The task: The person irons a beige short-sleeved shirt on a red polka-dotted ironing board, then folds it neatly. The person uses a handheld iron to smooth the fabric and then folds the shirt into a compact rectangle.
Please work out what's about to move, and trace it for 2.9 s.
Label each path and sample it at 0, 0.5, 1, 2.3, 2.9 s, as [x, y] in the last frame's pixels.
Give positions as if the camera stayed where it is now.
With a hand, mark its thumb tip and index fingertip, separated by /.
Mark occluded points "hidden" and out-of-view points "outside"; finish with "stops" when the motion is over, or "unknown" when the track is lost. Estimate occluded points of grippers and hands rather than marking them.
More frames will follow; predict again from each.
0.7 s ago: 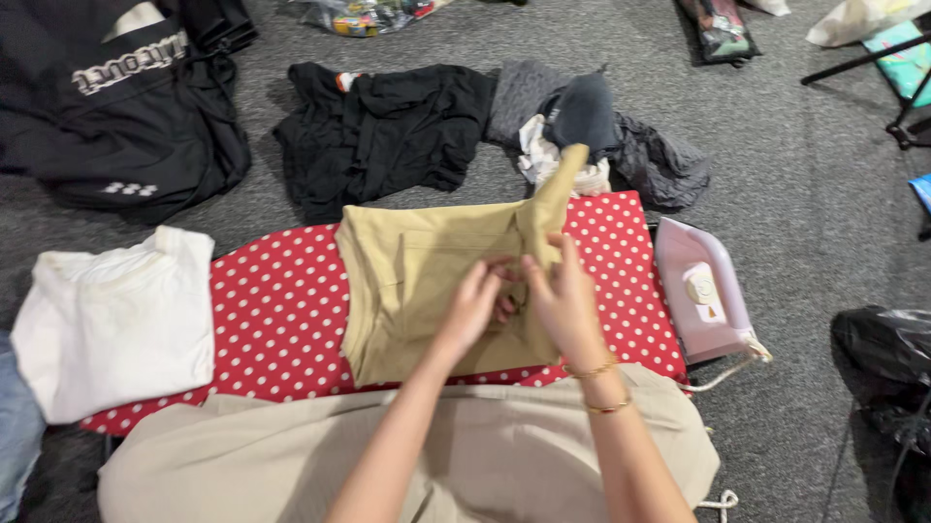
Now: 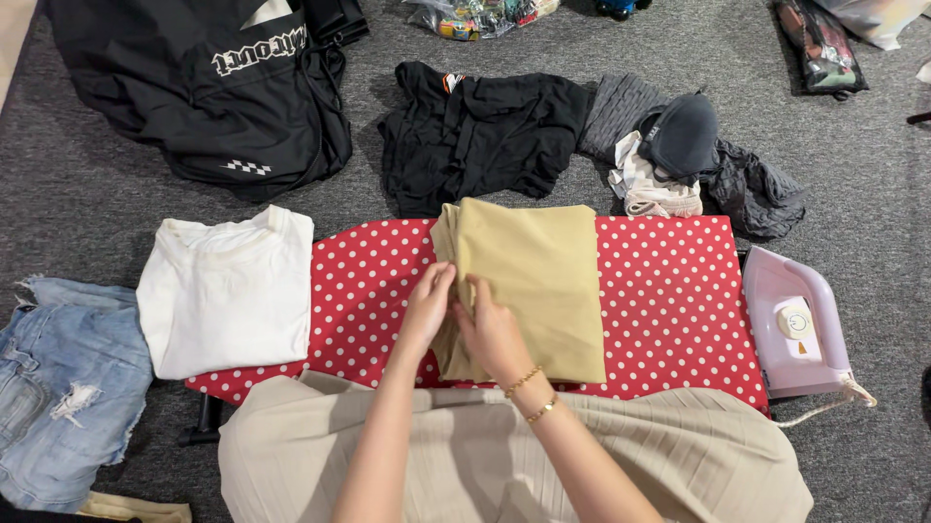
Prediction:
beige short-sleeved shirt: [521, 291] [509, 287] [523, 289] [468, 287] [463, 284]
left hand: [450, 270]/[455, 270] [444, 279]/[439, 269] [504, 310]/[469, 268] [410, 276]/[388, 259] [415, 294]/[366, 261]
right hand: [457, 305]/[469, 276] [547, 283]/[551, 270] [574, 285]/[567, 290] [423, 321]/[437, 280] [453, 329]/[447, 276]

